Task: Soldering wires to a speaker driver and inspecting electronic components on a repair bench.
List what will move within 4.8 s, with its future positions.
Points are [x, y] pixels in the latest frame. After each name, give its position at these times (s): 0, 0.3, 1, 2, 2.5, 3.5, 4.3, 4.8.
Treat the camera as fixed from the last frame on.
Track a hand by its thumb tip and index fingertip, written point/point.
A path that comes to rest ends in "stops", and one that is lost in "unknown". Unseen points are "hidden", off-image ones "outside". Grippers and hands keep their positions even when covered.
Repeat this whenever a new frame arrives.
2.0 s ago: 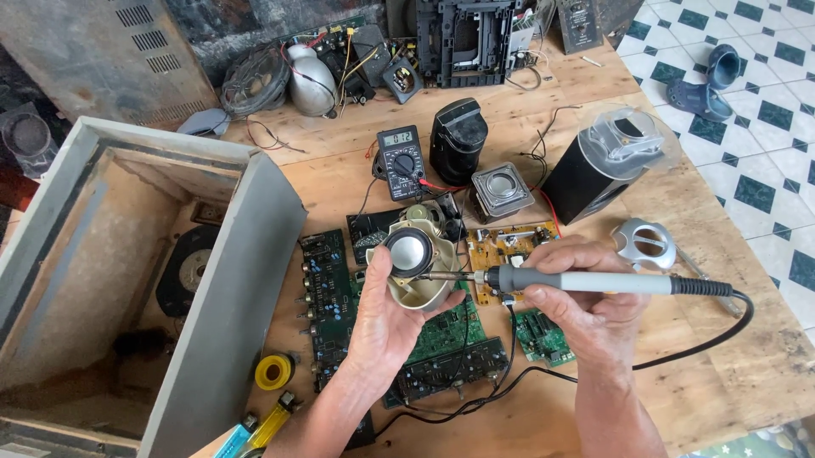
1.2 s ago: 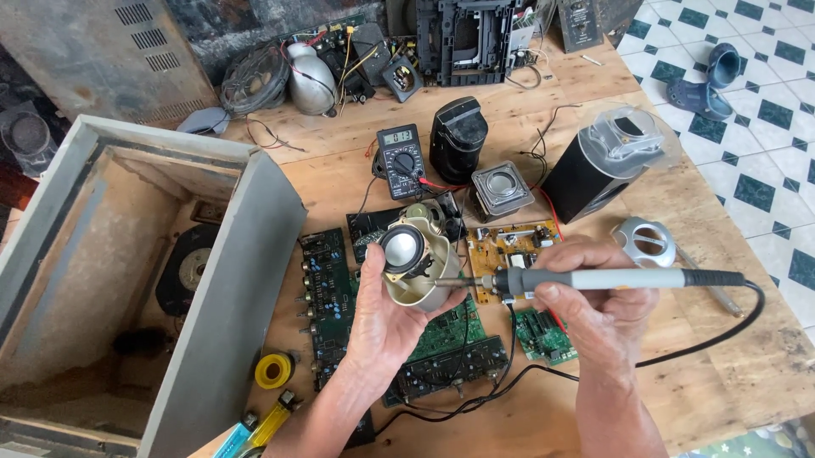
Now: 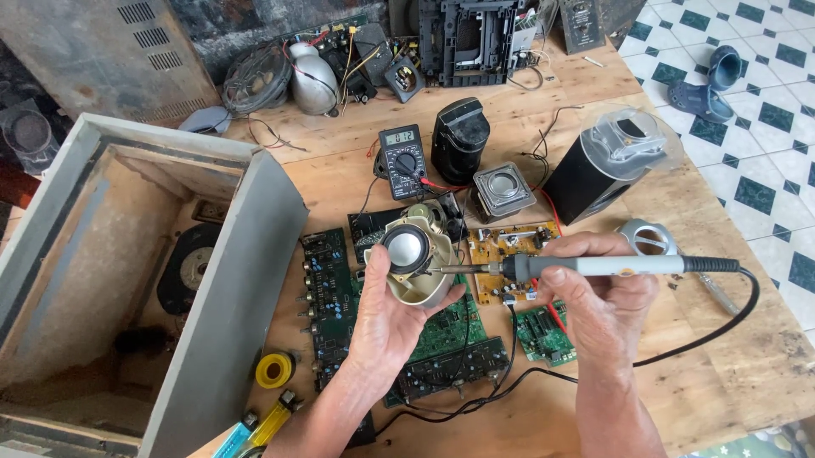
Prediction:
gray soldering iron: [590, 266] [575, 266] [572, 264] [584, 266] [588, 299] [573, 284] [577, 280] [576, 277]
right hand: [546, 262]/[566, 247] [531, 267]/[551, 252] [530, 263]/[551, 250] [538, 266]/[557, 254] [535, 301]/[536, 296] [526, 275]/[548, 262] [535, 274]/[557, 262] [532, 270]/[553, 260]

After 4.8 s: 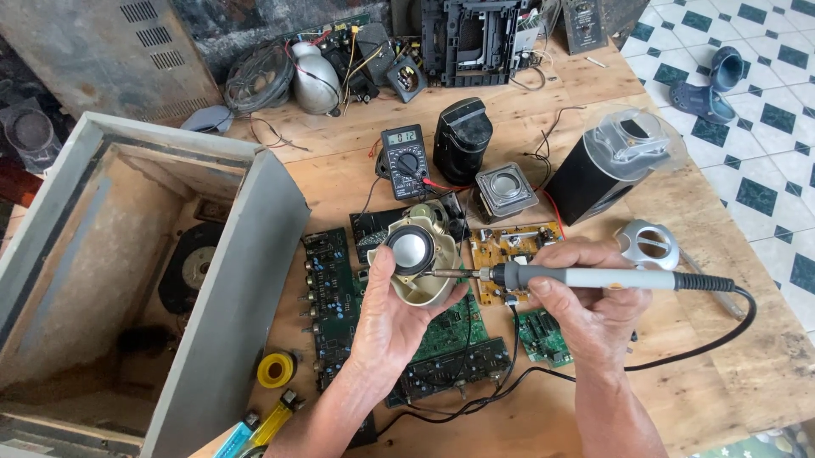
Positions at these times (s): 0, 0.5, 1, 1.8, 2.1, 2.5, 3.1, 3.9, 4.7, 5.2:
gray soldering iron: [579, 277] [578, 271] [640, 277] [665, 289] [678, 294] [558, 259] [529, 266] [521, 263] stops
small speaker driver in beige and silver housing: [418, 260] [420, 261] [440, 283] [452, 305] [454, 301] [445, 269] stops
left hand: [383, 246]/[423, 241] [384, 247]/[422, 243] [426, 275]/[441, 249] [444, 305]/[463, 264] [452, 305]/[455, 257] [457, 300]/[425, 228] [459, 299]/[427, 227] [457, 301]/[429, 231] [463, 297]/[424, 233] [465, 300]/[426, 234]
right hand: [535, 270]/[555, 260] [535, 270]/[557, 259] [611, 274]/[620, 264] [625, 285]/[630, 280] [644, 281]/[643, 285] [517, 266]/[510, 256] [479, 282]/[483, 280] [483, 287]/[487, 289] [479, 277]/[485, 284] [477, 280]/[481, 284]

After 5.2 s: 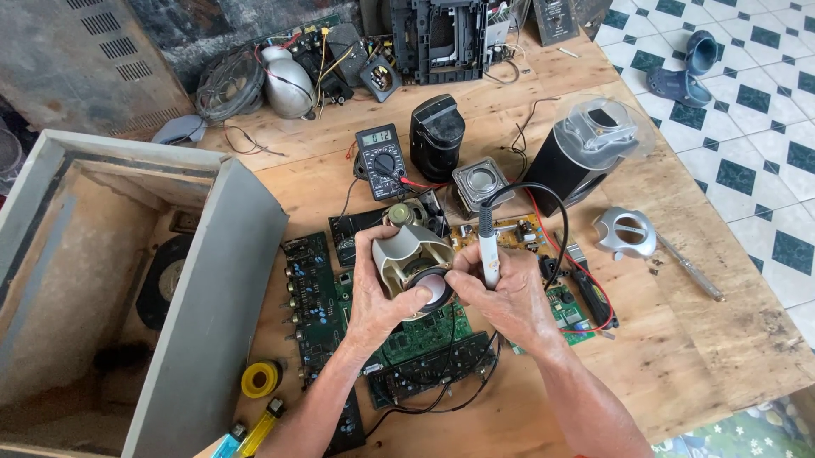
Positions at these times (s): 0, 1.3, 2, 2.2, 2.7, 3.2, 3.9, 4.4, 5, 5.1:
gray soldering iron: [489, 256] [493, 252] [494, 253] [493, 252] [488, 255] [488, 254] [483, 247] [599, 250] [657, 326] [679, 318]
left hand: [437, 297]/[398, 233] [434, 295]/[406, 236] [431, 295]/[402, 236] [432, 291]/[402, 235] [432, 294]/[398, 239] [431, 290]/[395, 240] [424, 279]/[395, 235] [418, 272]/[392, 234] [421, 277]/[393, 235] [423, 278]/[397, 236]
right hand: [450, 276]/[455, 279] [451, 269]/[457, 275] [448, 265]/[454, 272] [449, 266]/[456, 271] [448, 271]/[455, 276] [444, 273]/[451, 277] [441, 268]/[448, 272] [609, 224]/[571, 236] [681, 317]/[667, 319] [702, 324]/[692, 322]

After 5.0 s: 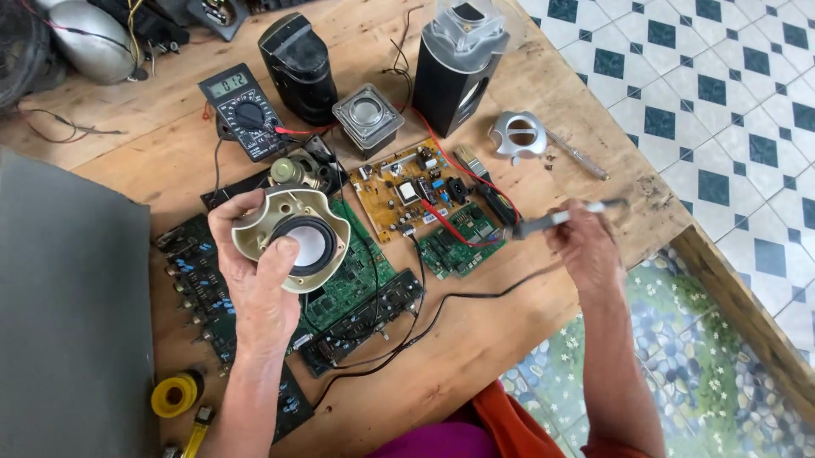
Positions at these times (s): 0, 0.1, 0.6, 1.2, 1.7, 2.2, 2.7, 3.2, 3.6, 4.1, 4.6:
gray soldering iron: [555, 219] [572, 206] [540, 189] stops
small speaker driver in beige and silver housing: [295, 239] [296, 239] [298, 232] [307, 235] [303, 237] [320, 239] [321, 245] [327, 259] [325, 251] [337, 238] [305, 243]
left hand: [299, 238]/[256, 198] [301, 239]/[261, 198] [297, 228]/[261, 195] [312, 231]/[271, 195] [309, 234]/[269, 199] [270, 212]/[305, 195] [287, 211]/[321, 201] [308, 211]/[340, 211] [295, 213]/[332, 207] [289, 220]/[320, 199] [246, 244]/[263, 211]
right hand: [575, 205]/[565, 210] [593, 206]/[585, 206] [570, 205]/[553, 199] [538, 218]/[539, 208] [319, 292]/[303, 207] [337, 262]/[298, 214] [331, 269]/[291, 225] [330, 271]/[285, 254] [336, 254]/[302, 229] [350, 227]/[321, 191] [312, 309]/[303, 184]

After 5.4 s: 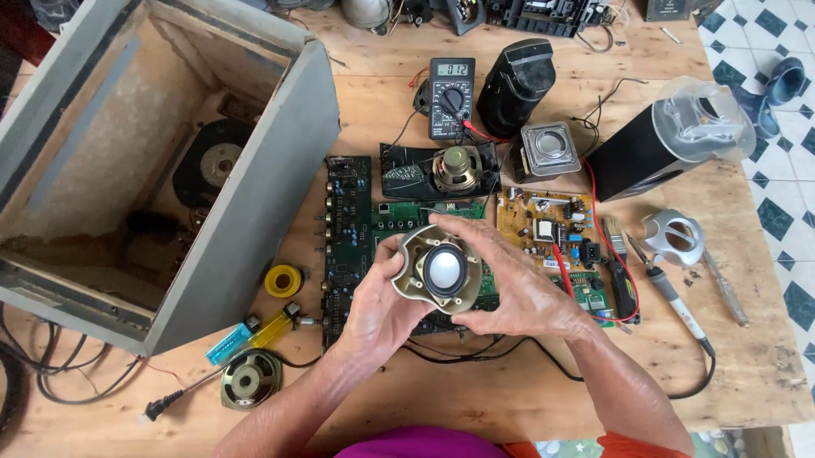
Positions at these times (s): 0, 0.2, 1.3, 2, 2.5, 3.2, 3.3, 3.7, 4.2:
small speaker driver in beige and silver housing: [438, 268] [431, 278] [399, 299] [399, 300] [399, 303] [414, 291] [423, 285] [435, 278] [440, 272]
left hand: [403, 255]/[409, 241] [394, 263]/[400, 248] [378, 315]/[371, 257] [382, 312]/[366, 259] [383, 325]/[378, 260] [403, 312]/[394, 249] [413, 304]/[402, 243] [424, 297]/[414, 235] [431, 290]/[423, 232]
right hand: [455, 325]/[439, 212] [451, 329]/[425, 224] [407, 320]/[405, 271] [411, 331]/[406, 273] [428, 321]/[405, 284] [434, 317]/[417, 275] [442, 313]/[427, 268] [448, 310]/[439, 262] [448, 304]/[443, 249]

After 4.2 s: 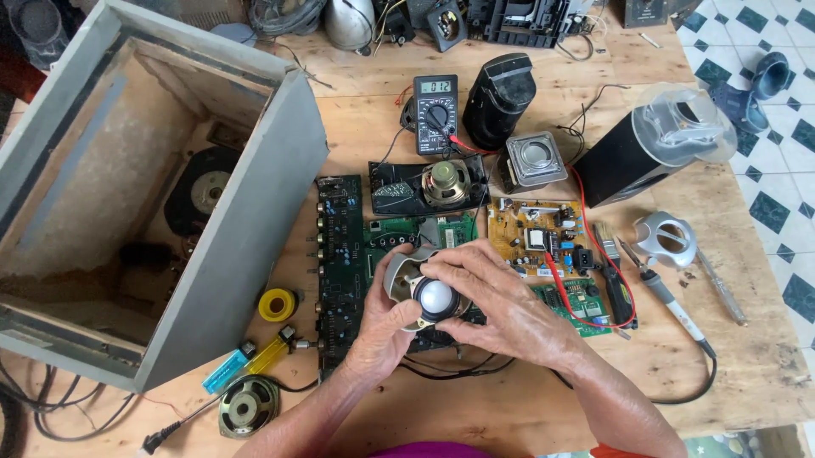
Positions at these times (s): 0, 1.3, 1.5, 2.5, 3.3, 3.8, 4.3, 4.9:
small speaker driver in beige and silver housing: [425, 289] [419, 221] [434, 226] [457, 230] [447, 241] [420, 263] [425, 280] [433, 283]
clear plastic speaker cover: [684, 125] [684, 125] [684, 125] [677, 121] [540, 183] [479, 240] [455, 267] [433, 279]
left hand: [417, 307]/[408, 249] [398, 220]/[404, 185] [422, 234]/[419, 193] [442, 233]/[437, 200] [432, 246]/[428, 211] [391, 245]/[425, 230] [399, 263]/[427, 243] [396, 269]/[425, 259]
right hand: [435, 321]/[425, 267] [743, 277]/[745, 259] [748, 255]/[751, 244] [664, 126]/[709, 87] [536, 220]/[575, 142] [483, 281]/[491, 216] [457, 294]/[468, 225] [422, 304]/[435, 239]

